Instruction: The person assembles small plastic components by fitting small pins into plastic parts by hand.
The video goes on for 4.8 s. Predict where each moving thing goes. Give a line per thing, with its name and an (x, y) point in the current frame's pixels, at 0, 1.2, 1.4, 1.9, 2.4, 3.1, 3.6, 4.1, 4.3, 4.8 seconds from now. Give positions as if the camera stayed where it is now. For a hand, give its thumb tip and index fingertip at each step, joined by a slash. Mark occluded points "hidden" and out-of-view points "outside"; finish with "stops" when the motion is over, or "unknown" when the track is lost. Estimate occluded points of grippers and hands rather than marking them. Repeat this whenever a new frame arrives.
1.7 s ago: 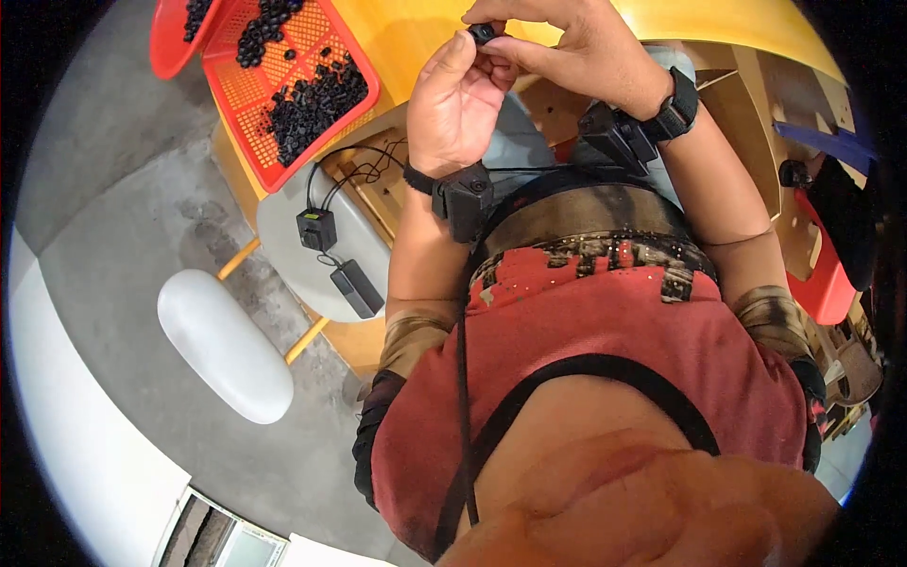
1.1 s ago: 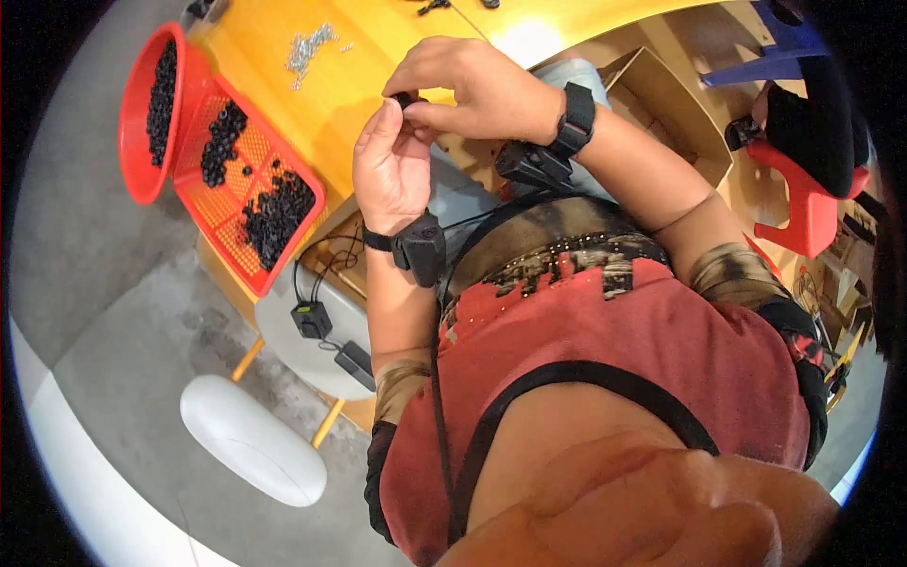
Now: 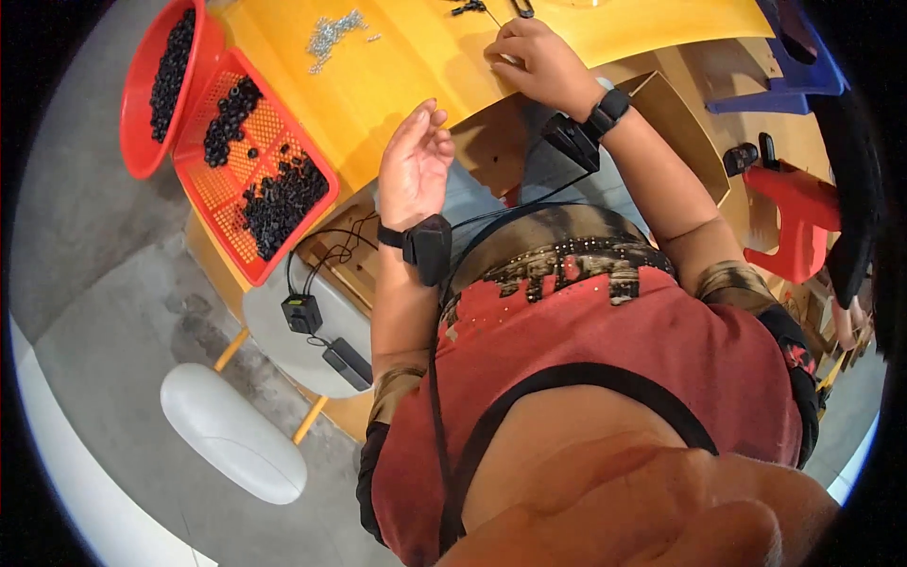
small black plastic pin: hidden (472, 34) (471, 34) (469, 35) (443, 86) (441, 96) (443, 97) (447, 88) (454, 78) (467, 96)
left hand: (414, 115)/(427, 105) (425, 123)/(440, 111) (424, 123)/(437, 110) (424, 123)/(434, 111) (424, 110)/(441, 103) (422, 111)/(432, 99) (424, 111)/(433, 97) (403, 127)/(417, 113) (292, 167)/(299, 144) (251, 151)/(247, 165)
right hand: (495, 59)/(489, 48) (480, 46)/(472, 34) (485, 43)/(479, 32) (467, 38)/(470, 35) (454, 84)/(444, 76) (458, 105)/(441, 97) (450, 97)/(434, 90) (454, 91)/(445, 85) (459, 84)/(456, 78) (467, 103)/(464, 96)

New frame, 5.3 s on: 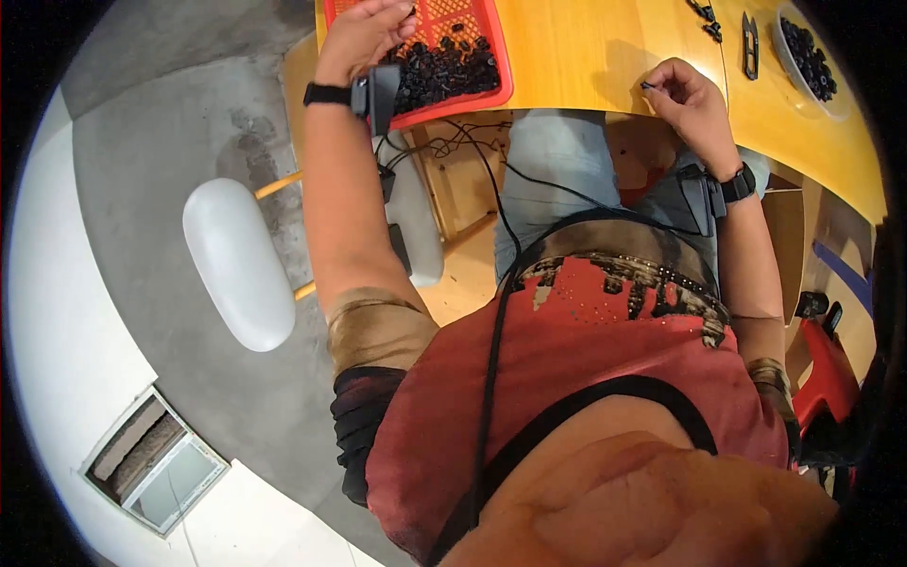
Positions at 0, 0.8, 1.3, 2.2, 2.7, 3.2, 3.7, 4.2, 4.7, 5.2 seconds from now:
small black plastic pin: (648, 86) (654, 57) (639, 43) (635, 41) (635, 42) (630, 40) (630, 44) (629, 43) (662, 15) (680, 1)
round black plastic housing: (411, 10) (607, 38) (604, 29) (613, 37) (607, 36) (605, 34) (611, 38) (612, 39) (602, 29) (594, 17)
left hand: (395, 7)/(403, 3) (571, 31)/(595, 19) (583, 27)/(594, 8) (585, 21)/(601, 13) (578, 18)/(598, 12) (576, 20)/(601, 10) (589, 32)/(600, 17) (604, 44)/(611, 25) (585, 23)/(595, 10) (578, 8)/outside
right hand: (644, 89)/(645, 83) (647, 63)/(648, 49) (641, 49)/(633, 37) (642, 46)/(632, 34) (640, 47)/(630, 35) (636, 45)/(626, 34) (633, 52)/(633, 44) (636, 49)/(631, 43) (659, 16)/(661, 16) outside/(683, 1)

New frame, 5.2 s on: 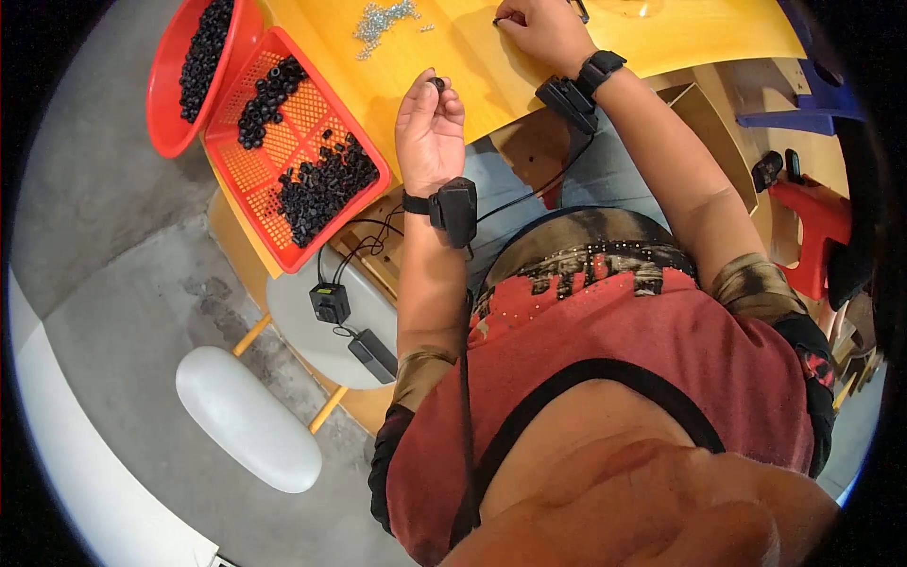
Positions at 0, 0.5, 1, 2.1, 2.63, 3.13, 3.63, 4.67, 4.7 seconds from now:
round black plastic housing: (437, 85) (439, 90) (452, 85) (453, 92) (451, 91) (448, 90) (446, 89) (469, 88) (468, 88)
left hand: (421, 85)/(425, 70) (429, 98)/(428, 78) (439, 96)/(441, 74) (438, 102)/(438, 79) unknown
right hand: (498, 19)/(501, 18) (518, 29)/(518, 21) (452, 32)/(457, 24) (462, 24)/(462, 17) (475, 28)/(481, 25) (451, 24)/(459, 21) (472, 43)/(474, 35) (482, 94)/(475, 85) (480, 95)/(472, 86)

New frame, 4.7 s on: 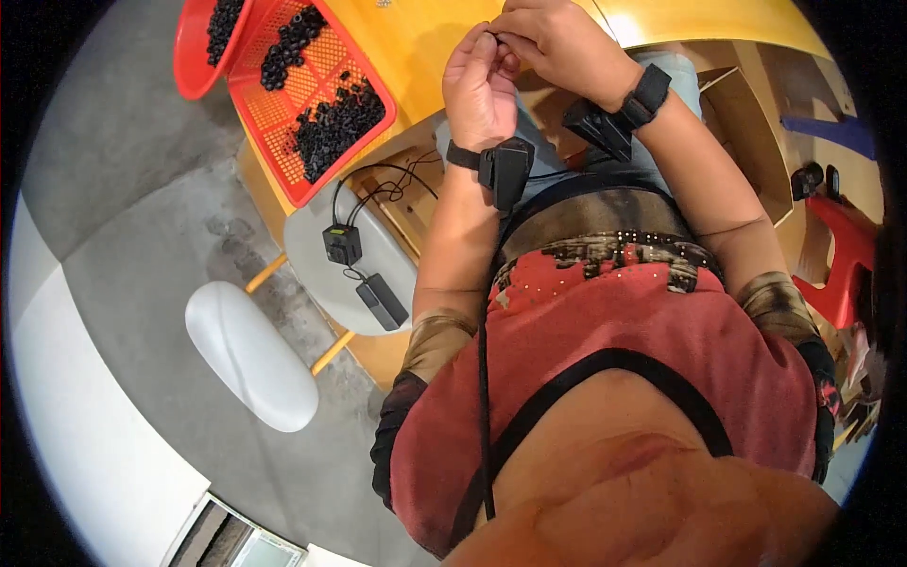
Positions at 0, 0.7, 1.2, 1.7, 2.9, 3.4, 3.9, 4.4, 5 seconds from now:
small black plastic pin: hidden hidden hidden outside (544, 18) (554, 21) (557, 25) (549, 38) (546, 40)
round black plastic housing: (492, 37) (474, 33) (470, 32) (482, 24) (528, 18) (538, 20) (542, 22) (533, 33) (528, 37)
left hand: (479, 38)/(481, 23) (454, 31)/(464, 23) (448, 34)/(457, 25) (464, 28)/(466, 14) (517, 23)/(514, 7) (530, 30)/(517, 5) (536, 36)/(520, 7) (527, 42)/(516, 15) (513, 47)/(506, 19)
right hand: (503, 43)/(495, 34) outside outside (516, 3)/(514, 0) (549, 21)/(540, 14) (561, 26)/(548, 19) (563, 32)/(560, 26) (556, 44)/(545, 36) (555, 42)/(540, 33)

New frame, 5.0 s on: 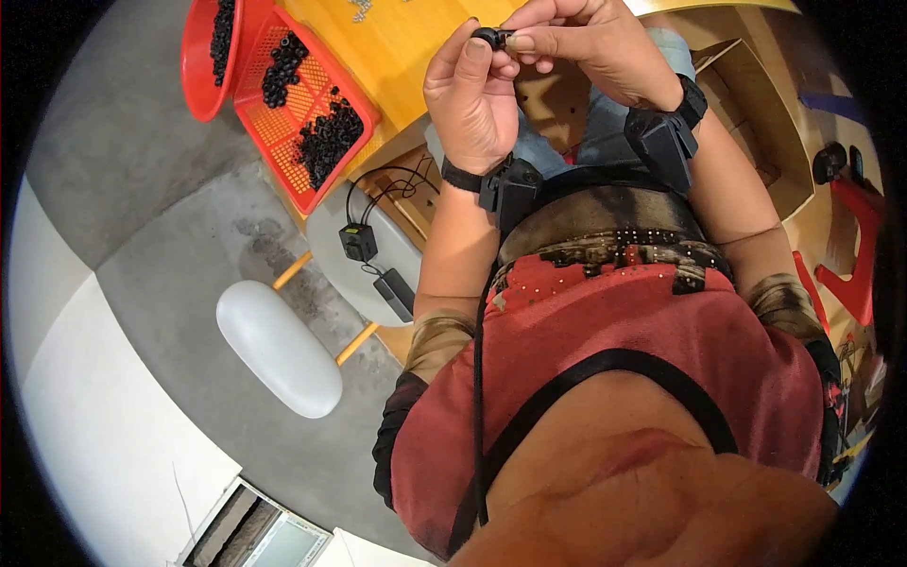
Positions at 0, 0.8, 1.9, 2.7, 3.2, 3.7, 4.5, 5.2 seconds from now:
round black plastic housing: (486, 37) (485, 47) (487, 67) (466, 60) (470, 59) (463, 55) (468, 49) outside
left hand: (470, 51)/(460, 22) (478, 61)/(460, 33) (473, 88)/(460, 47) (467, 64)/(450, 37) (468, 65)/(445, 37) (440, 58)/(446, 37) (443, 52)/(454, 38) (400, 50)/(398, 48)
right hand: (517, 38)/(501, 30) (509, 61)/(505, 48) (500, 101)/(466, 82) (476, 80)/(454, 62) (478, 85)/(451, 70) (464, 77)/(465, 56) (466, 74)/(446, 54) outside

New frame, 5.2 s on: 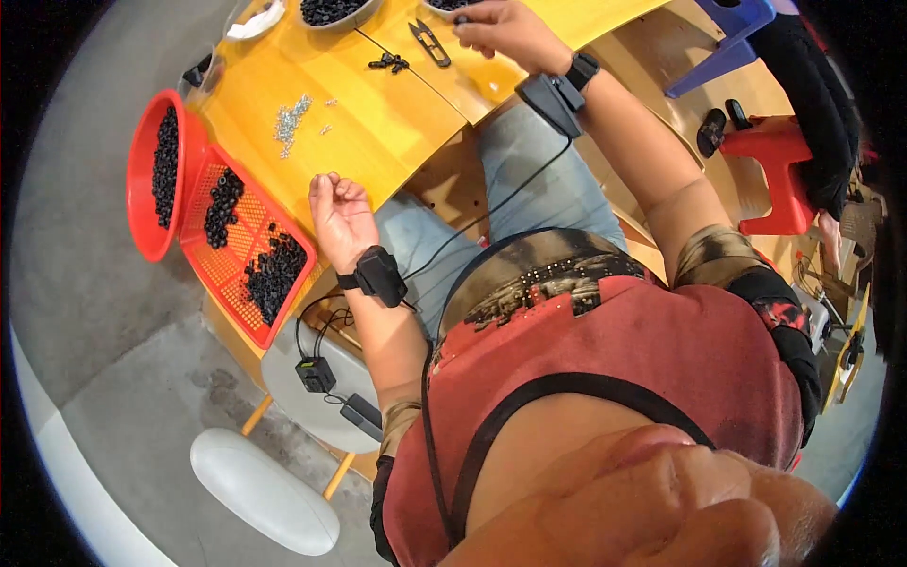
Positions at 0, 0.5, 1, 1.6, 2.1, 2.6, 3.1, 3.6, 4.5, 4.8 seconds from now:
small black plastic pin: hidden hidden hidden (389, 58) (390, 108) (398, 105) (394, 108) hidden hidden hidden
left hand: (319, 182)/(318, 180) (334, 181)/(331, 180) (349, 179)/(342, 176) (357, 182)/(349, 177) (359, 180)/(350, 176) (355, 176)/(348, 173) (355, 177)/(347, 173) (361, 179)/(350, 175) stops
right hand: (448, 33)/(439, 33) (473, 15)/(470, 3) (419, 89)/(419, 81) (385, 62)/(391, 61) (389, 107)/(388, 97) (400, 112)/(398, 104) (404, 118)/(403, 109) (372, 136)/(367, 126) (351, 134)/(355, 128) (346, 142)/(348, 136)

